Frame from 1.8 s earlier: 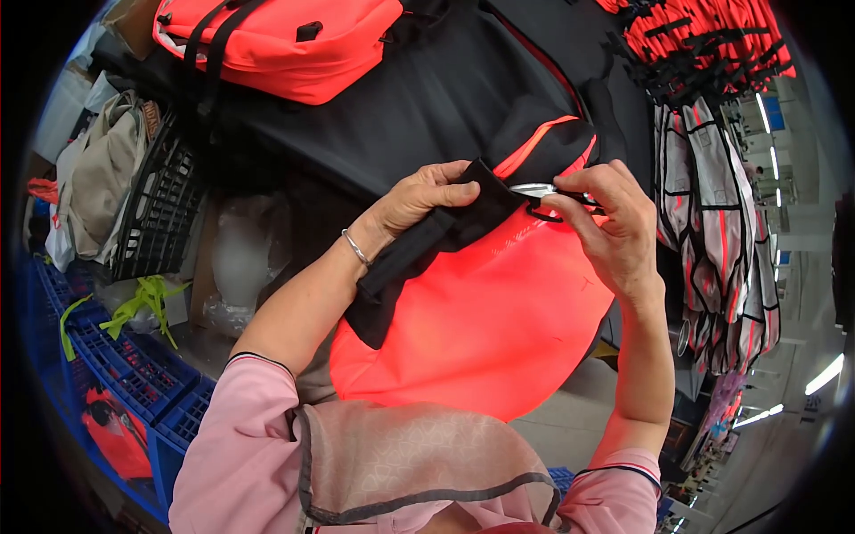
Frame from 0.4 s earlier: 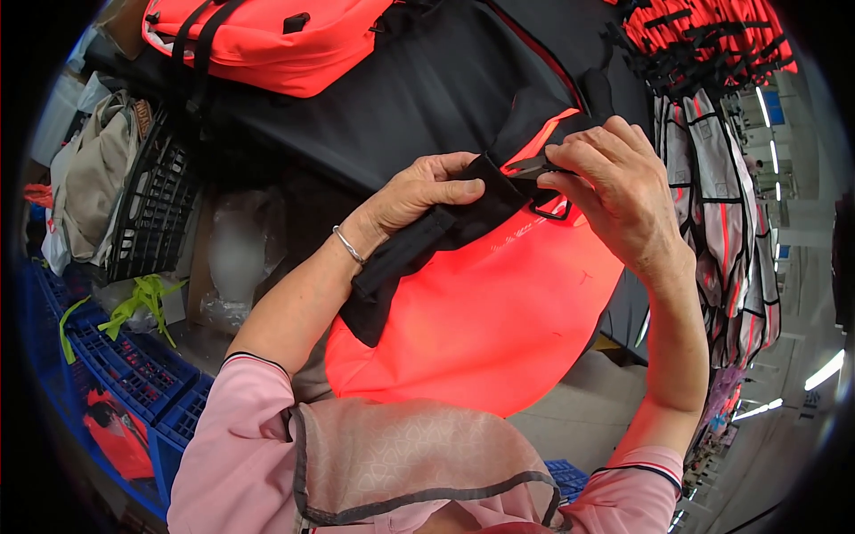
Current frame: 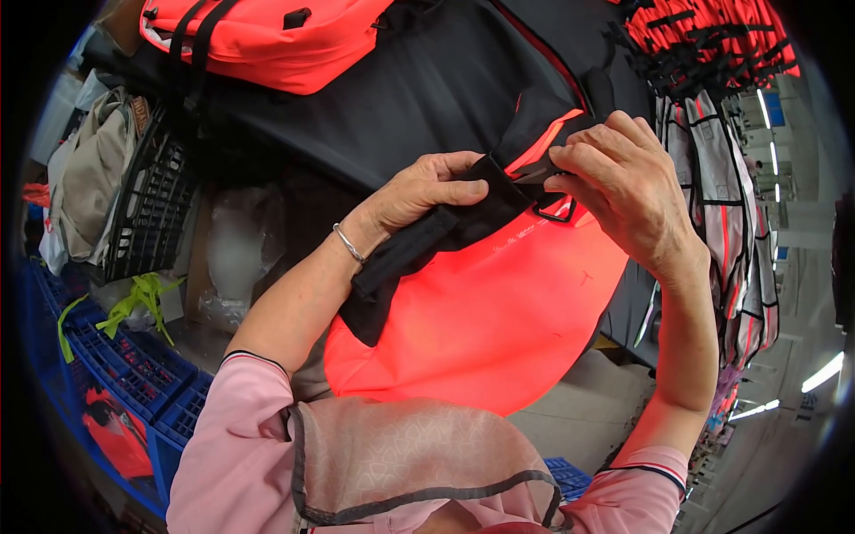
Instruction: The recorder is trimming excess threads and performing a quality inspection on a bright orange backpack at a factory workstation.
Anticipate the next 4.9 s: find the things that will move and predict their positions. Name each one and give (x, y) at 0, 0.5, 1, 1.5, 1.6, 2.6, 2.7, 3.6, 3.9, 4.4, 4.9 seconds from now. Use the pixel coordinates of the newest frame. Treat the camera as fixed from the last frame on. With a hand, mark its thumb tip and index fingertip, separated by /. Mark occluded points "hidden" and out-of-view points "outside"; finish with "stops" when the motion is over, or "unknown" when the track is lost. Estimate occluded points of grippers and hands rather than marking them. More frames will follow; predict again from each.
bright orange HERO backpack: (481, 286) (482, 285) (481, 286) (478, 275) (472, 270) (470, 231) (499, 244) (484, 276) (484, 276) (478, 263) (473, 260)
black-handled thread snips: (548, 167) (547, 172) (562, 171) (562, 145) (574, 130) hidden hidden (552, 196) (549, 187) (459, 214) (422, 221)
left hand: (490, 184)/(506, 174) (491, 198)/(509, 182) (490, 189)/(508, 176) (445, 158)/(470, 170) (419, 180)/(442, 190) (331, 239)/(324, 185) (350, 267)/(356, 214) (379, 330)/(374, 266) (391, 320)/(375, 298) (357, 276)/(330, 227) (345, 244)/(342, 242)
right hand: (554, 179)/(570, 165) (562, 189)/(563, 164) (566, 179)/(579, 164) (556, 156)/(571, 132) (533, 136)/(554, 106) (364, 130)/(378, 87) (419, 131)/(439, 88) (514, 194)/(538, 138) (518, 186)/(536, 142) (440, 217)/(459, 179) (409, 229)/(428, 209)

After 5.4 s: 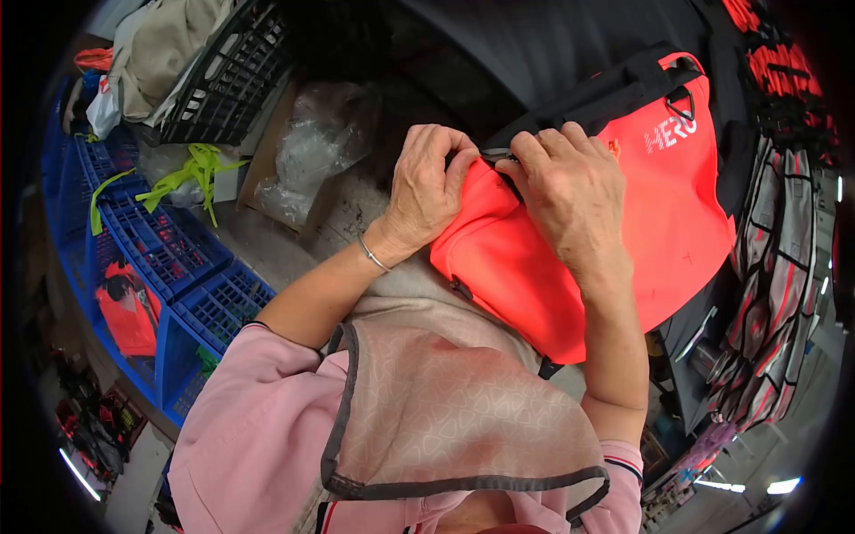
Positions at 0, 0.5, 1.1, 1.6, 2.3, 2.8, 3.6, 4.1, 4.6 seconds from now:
bright orange HERO backpack: (590, 211) (599, 214) (609, 213) (610, 213) (604, 215) (603, 219) (599, 210) (618, 208) (618, 206)
black-handled thread snips: (509, 156) (577, 172) (597, 184) (563, 164) (597, 176) (556, 193) (602, 107) (652, 165) (648, 149)
left hand: (470, 153)/(465, 150) (499, 191)/(484, 178) (502, 144)/(495, 151) (512, 133)/(507, 143) (483, 188)/(480, 179) (485, 189)/(477, 185) (505, 213)/(483, 157) (506, 199)/(488, 125) (563, 85)/(576, 63)
right hand: (512, 160)/(531, 158) (563, 173)/(586, 167) (583, 185)/(597, 182) (553, 170)/(576, 168) (589, 179)/(599, 176) (548, 205)/(569, 191) (575, 92)/(614, 139) (632, 140)/(619, 155) (633, 124)/(621, 141)

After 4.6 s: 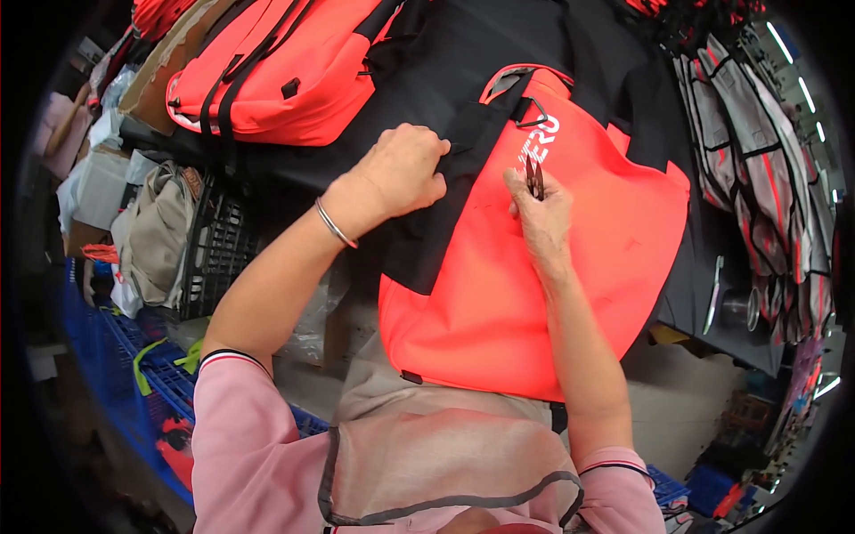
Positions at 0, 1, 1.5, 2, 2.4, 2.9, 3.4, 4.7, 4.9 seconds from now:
bright orange HERO backpack: (537, 243) (532, 242) (532, 243) (525, 243) (522, 247) (517, 248) (522, 241) (543, 259) (538, 257)
black-handled thread snips: (534, 178) (464, 143) (456, 130) (453, 143) (440, 185) (420, 211) (441, 204) (677, 158) (642, 137)
left hand: (433, 175)/(438, 147) (427, 169)/(422, 155) (423, 170)/(427, 157) (403, 192)/(384, 194) (377, 216)/(365, 247) (365, 231)/(381, 259) (385, 246)/(371, 235) (592, 245)/(608, 204) (595, 244)/(612, 203)
right hand: (506, 166)/(509, 186) (453, 152)/(452, 136) (449, 139)/(451, 142) (444, 149)/(449, 141) (406, 204)/(447, 176) (421, 225)/(439, 190) (436, 216)/(454, 186) (669, 146)/(664, 156) (638, 136)/(639, 141)

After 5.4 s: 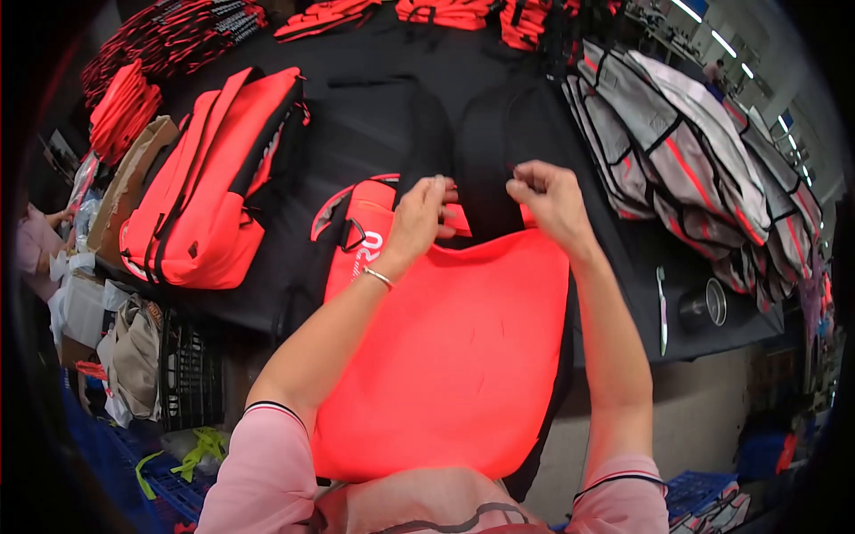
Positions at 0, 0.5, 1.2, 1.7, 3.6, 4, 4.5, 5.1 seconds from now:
bright orange HERO backpack: (441, 336) (418, 353) (421, 357) (427, 348) (432, 356) (433, 363) (432, 374) (426, 372)
black-handled thread snips: (521, 180) (551, 228) (513, 331) (515, 354) (516, 387) (521, 359) (457, 444) (497, 491)
left hand: (442, 175)/(452, 186) (486, 70)/(479, 62) (450, 393)/(463, 374) (450, 373)/(449, 352) (453, 393)/(461, 381) (444, 420)/(468, 412) (420, 431)/(417, 405) (438, 421)/(434, 382)
right hand: (511, 186)/(515, 184) (538, 246)/(541, 214) (476, 344)/(478, 348) (521, 357)/(513, 341) (503, 397)/(515, 387) (496, 377)/(505, 352) (436, 461)/(428, 446) (476, 500)/(473, 492)

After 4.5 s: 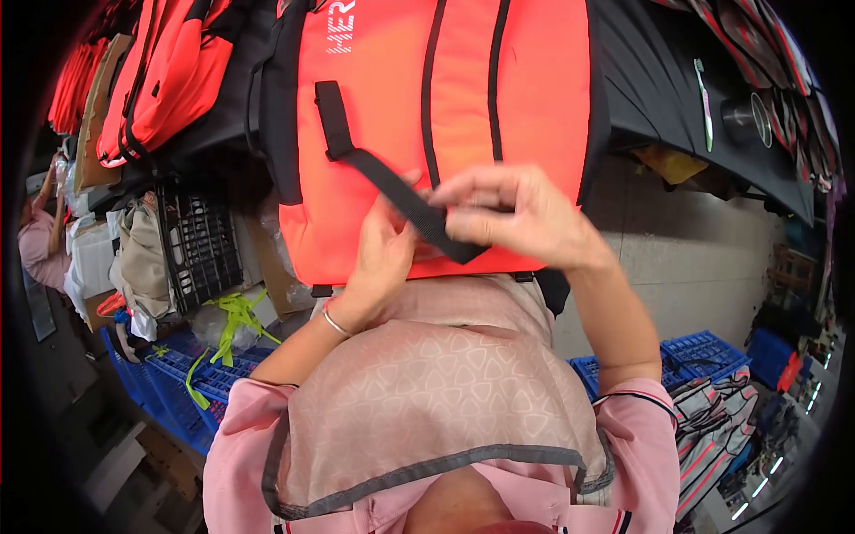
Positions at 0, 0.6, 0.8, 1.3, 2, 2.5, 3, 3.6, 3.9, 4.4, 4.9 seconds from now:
black-handled thread snips: (478, 206) (535, 286) (542, 196) (542, 174) (536, 163) (518, 267) (508, 280) (469, 106) (479, 115) (537, 195) (469, 225)
left hand: (434, 206)/(428, 178) (452, 182)/(445, 142) (478, 230)/(445, 144) (495, 242)/(488, 197) (453, 201)/(454, 205) (479, 174)/(461, 197) (468, 177)/(445, 197) (466, 192)/(452, 206) (477, 196)/(446, 207) (478, 181)/(466, 199) (472, 177)/(464, 188)
right hand: (453, 231)/(441, 215) (510, 300)/(506, 288) (502, 208)/(519, 200) (504, 177)/(513, 174) (507, 162)/(516, 173) (486, 272)/(509, 229) (516, 278)/(508, 261) (483, 113)/(476, 97) (500, 117)/(492, 100) (536, 200)/(533, 164) (487, 216)/(471, 203)

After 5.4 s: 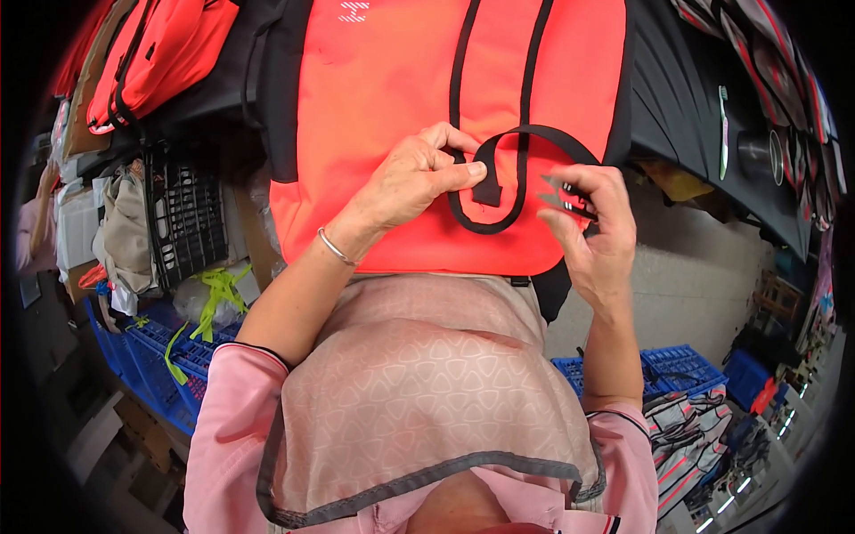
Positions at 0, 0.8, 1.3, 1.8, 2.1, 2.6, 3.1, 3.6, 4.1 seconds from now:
black-handled thread snips: (572, 198) (521, 210) (514, 207) (517, 202) (511, 202) (539, 227) (523, 205) stops
left hand: (479, 174)/(464, 198) (489, 176)/(458, 202) (489, 172)/(464, 200) (492, 170)/(465, 199) (490, 168)/(464, 198) (486, 171)/(457, 200) (490, 168)/(474, 178) (491, 180)/(447, 203) (495, 183)/(450, 208)
right hand: (541, 206)/(557, 188) (521, 224)/(538, 205) (525, 215)/(535, 208) (526, 211)/(536, 197) (538, 202)/(537, 203) (533, 240)/(547, 218) (532, 218)/(547, 202) (542, 221)/(539, 211) (536, 217)/(545, 202)

